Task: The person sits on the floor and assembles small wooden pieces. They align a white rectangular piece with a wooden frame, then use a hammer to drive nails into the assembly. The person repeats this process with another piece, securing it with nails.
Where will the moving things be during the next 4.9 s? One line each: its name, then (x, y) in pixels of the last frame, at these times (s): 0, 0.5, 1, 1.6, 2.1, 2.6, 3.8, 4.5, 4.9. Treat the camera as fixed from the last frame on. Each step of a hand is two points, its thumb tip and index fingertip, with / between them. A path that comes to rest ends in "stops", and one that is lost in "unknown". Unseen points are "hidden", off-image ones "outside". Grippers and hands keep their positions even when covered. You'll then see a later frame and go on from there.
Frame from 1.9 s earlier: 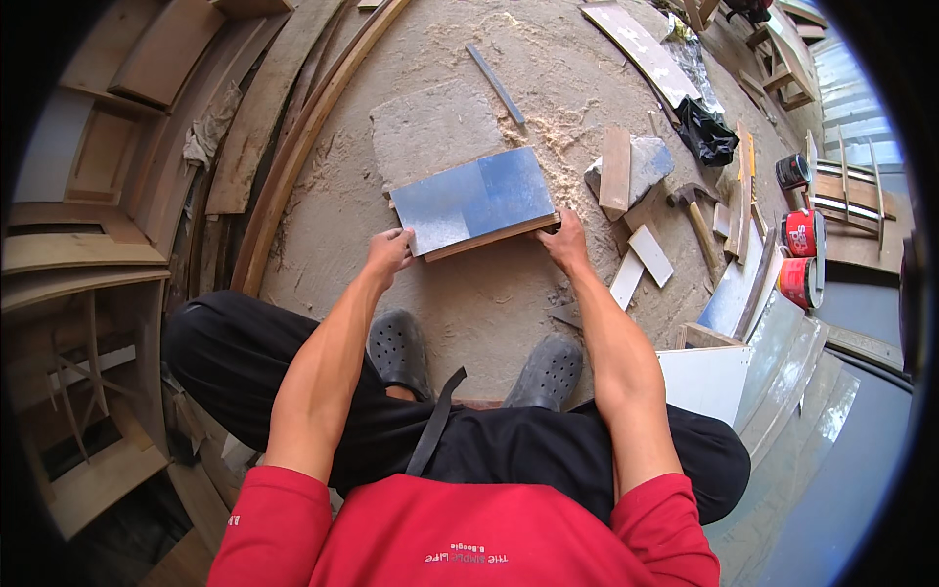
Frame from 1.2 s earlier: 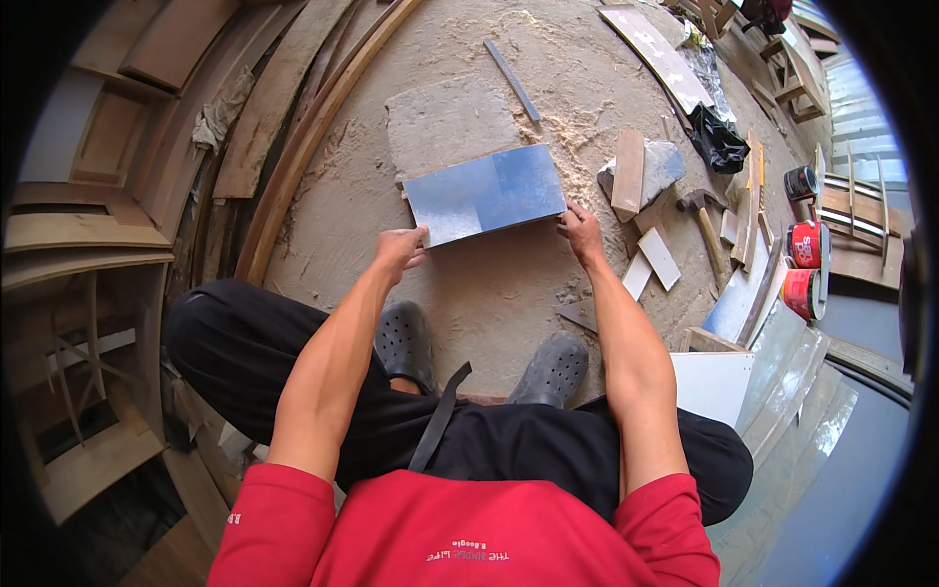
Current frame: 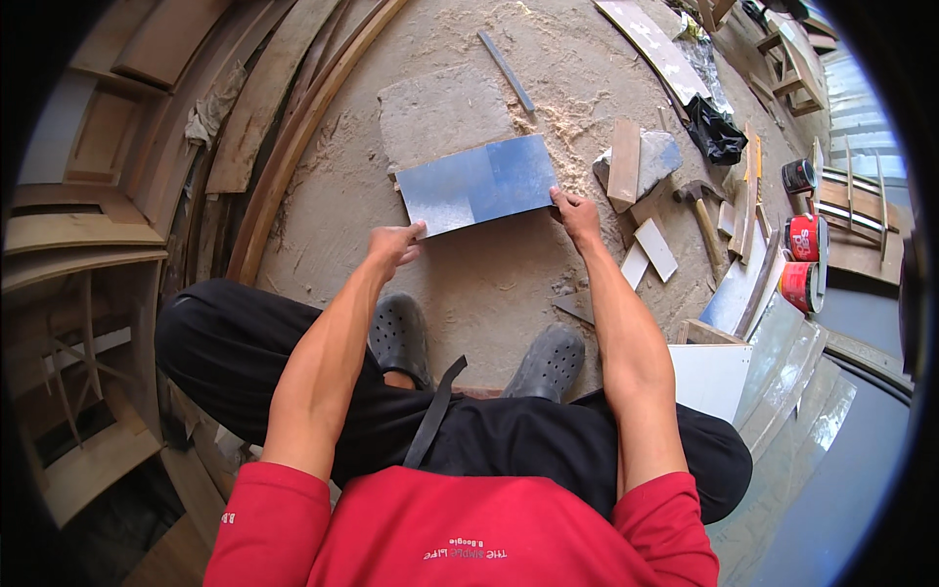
left hand: (422, 224)/(419, 234) (422, 224)/(419, 235) (420, 222)/(416, 234) (418, 223)/(414, 233) (417, 223)/(412, 231) (416, 222)/(408, 230) (414, 221)/(404, 234) (460, 232)/(462, 198) (487, 218)/(500, 199)
right hand: (551, 190)/(553, 196) (553, 189)/(554, 198) (553, 189)/(554, 199) (551, 189)/(552, 206) (549, 189)/(551, 206) (546, 191)/(548, 200) (544, 189)/(549, 201) (539, 183)/(540, 184) (537, 183)/(534, 186)

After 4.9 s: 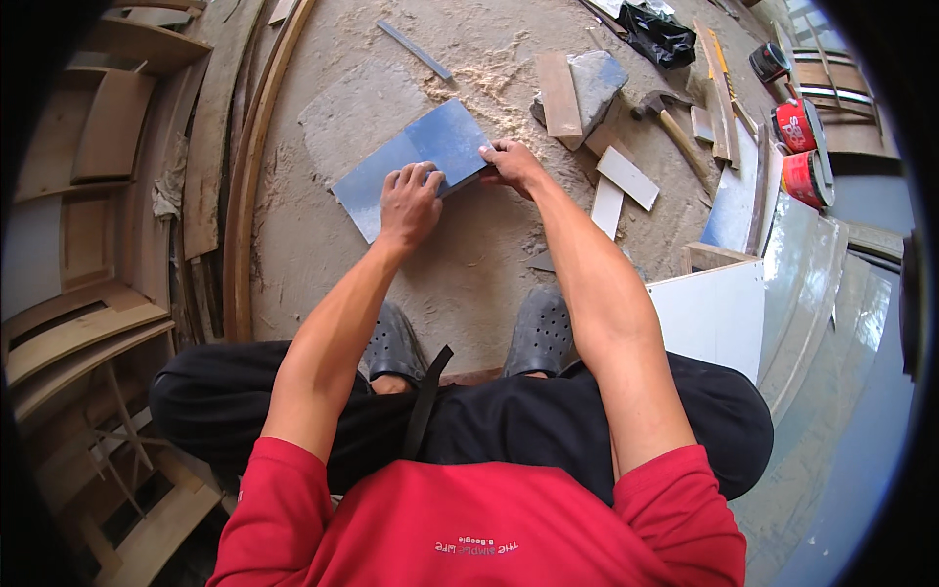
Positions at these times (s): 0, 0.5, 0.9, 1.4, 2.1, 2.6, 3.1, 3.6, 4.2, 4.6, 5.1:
left hand: (435, 200)/(440, 177) (375, 218)/(353, 219) (371, 223)/(373, 226) (372, 226)/(378, 231) stops
right hand: (477, 148)/(478, 151) (480, 152)/(483, 160) (482, 151)/(486, 161) (481, 149)/(485, 158) (487, 152)/(493, 156) (490, 149)/(492, 153) (489, 154)/(495, 159) stops

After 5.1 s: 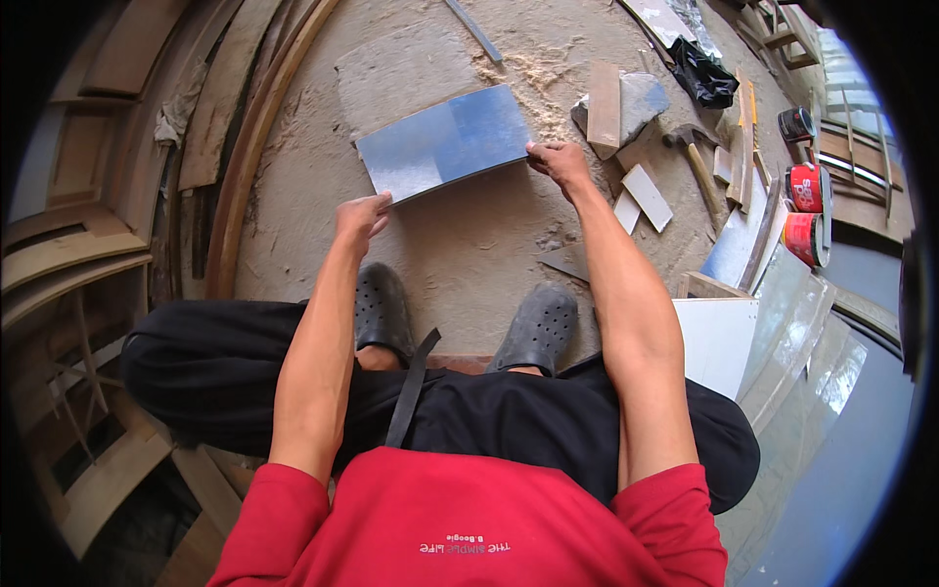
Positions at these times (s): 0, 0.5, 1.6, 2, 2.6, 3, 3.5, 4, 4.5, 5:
small white rectangular wood piece: (627, 211) (627, 211) (652, 182) (655, 194) (688, 223) (682, 220) (670, 212) (661, 216) stops
small blue laminate scrap: hidden hidden (629, 282) (629, 282) (629, 282) (629, 282) (606, 256) (578, 207) stops
left hand: (386, 193)/(386, 198) (400, 167)/(369, 154) (524, 214)/(521, 195) (555, 244)/(562, 219) (569, 255)/(586, 246) (602, 266)/(610, 258) (570, 246)/(583, 243) (533, 226)/(543, 218) (636, 124)/(639, 96) (662, 124)/(659, 95)
right hand: (526, 144)/(527, 153) (583, 160)/(582, 169) (635, 209)/(647, 207) (641, 228)/(657, 210) (669, 240)/(676, 237) (662, 240)/(669, 241) (651, 228)/(661, 234) (643, 228)/(659, 234) (656, 158)/(665, 159) (707, 73)/(709, 69)

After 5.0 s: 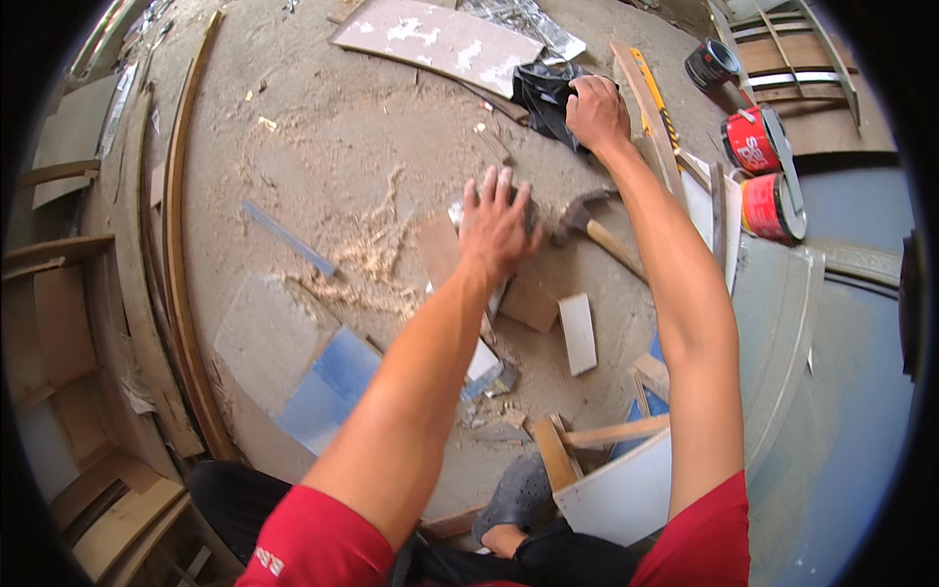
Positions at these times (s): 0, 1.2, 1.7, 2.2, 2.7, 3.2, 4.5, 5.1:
crumpled silver plastic sheet: (525, 22) (525, 22) (508, 21) (494, 25) (506, 29) (497, 30) (504, 65) (504, 65)
right hand: (571, 95)/(572, 84) (544, 60)/(540, 56) (557, 55)/(572, 63) (529, 62)/(537, 56) (497, 77)/(502, 78) (532, 62)/(536, 64) (568, 222)/(568, 215) (443, 386)/(447, 376)

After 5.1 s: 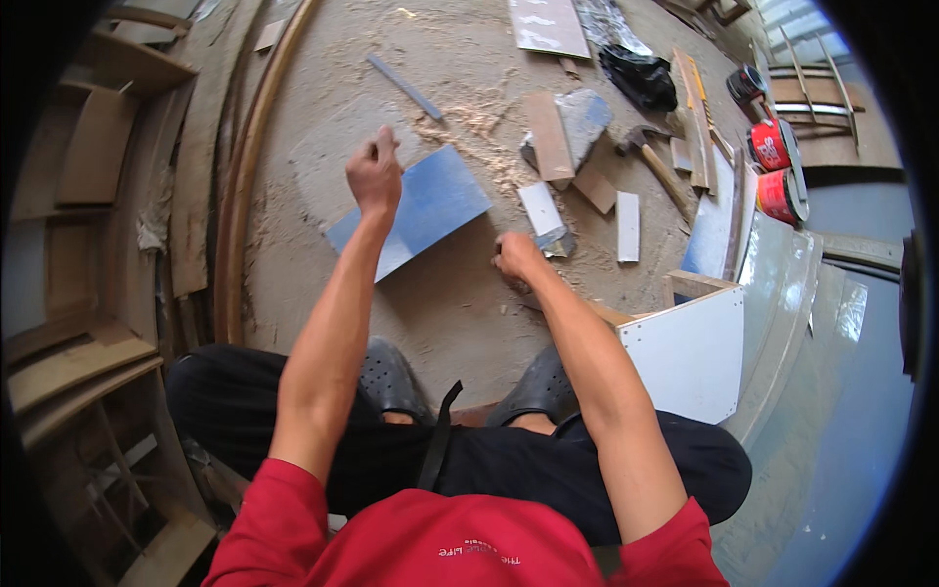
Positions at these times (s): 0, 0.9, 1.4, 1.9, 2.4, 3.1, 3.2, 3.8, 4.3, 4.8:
left hand: (395, 131)/(400, 147) (366, 267)/(368, 269) (366, 272)/(367, 274) (365, 272)/(367, 275) (366, 273)/(368, 276) (365, 272)/(366, 274) (365, 272)/(366, 274) (361, 272)/(355, 269) stops
right hand: (496, 259)/(500, 253) (492, 184)/(495, 186) (482, 189)/(485, 192) stops

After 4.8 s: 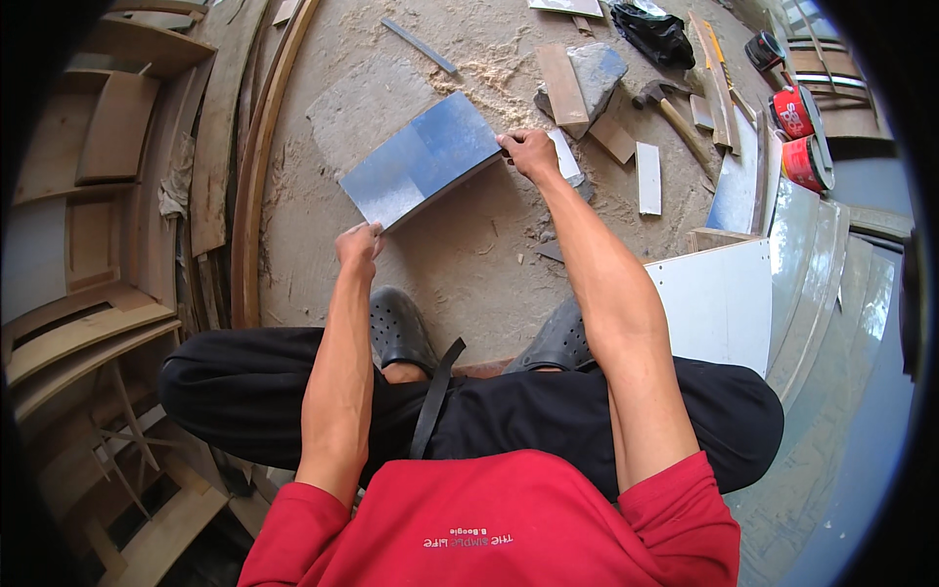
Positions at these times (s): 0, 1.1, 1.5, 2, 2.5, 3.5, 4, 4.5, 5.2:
left hand: (379, 225)/(374, 222) (378, 226)/(375, 224) (379, 225)/(372, 224) (379, 225)/(372, 225) (372, 207)/(352, 192) (479, 157)/(489, 152) (487, 151)/(490, 149) (491, 146)/(491, 138) (494, 146)/(487, 134)
right hand: (497, 139)/(499, 141) (497, 141)/(501, 141) (497, 141)/(501, 141) (497, 141)/(502, 141) (497, 141)/(501, 140) (496, 141)/(500, 142) (526, 147)/(524, 146) (501, 135)/(506, 137) (493, 136)/(498, 138)

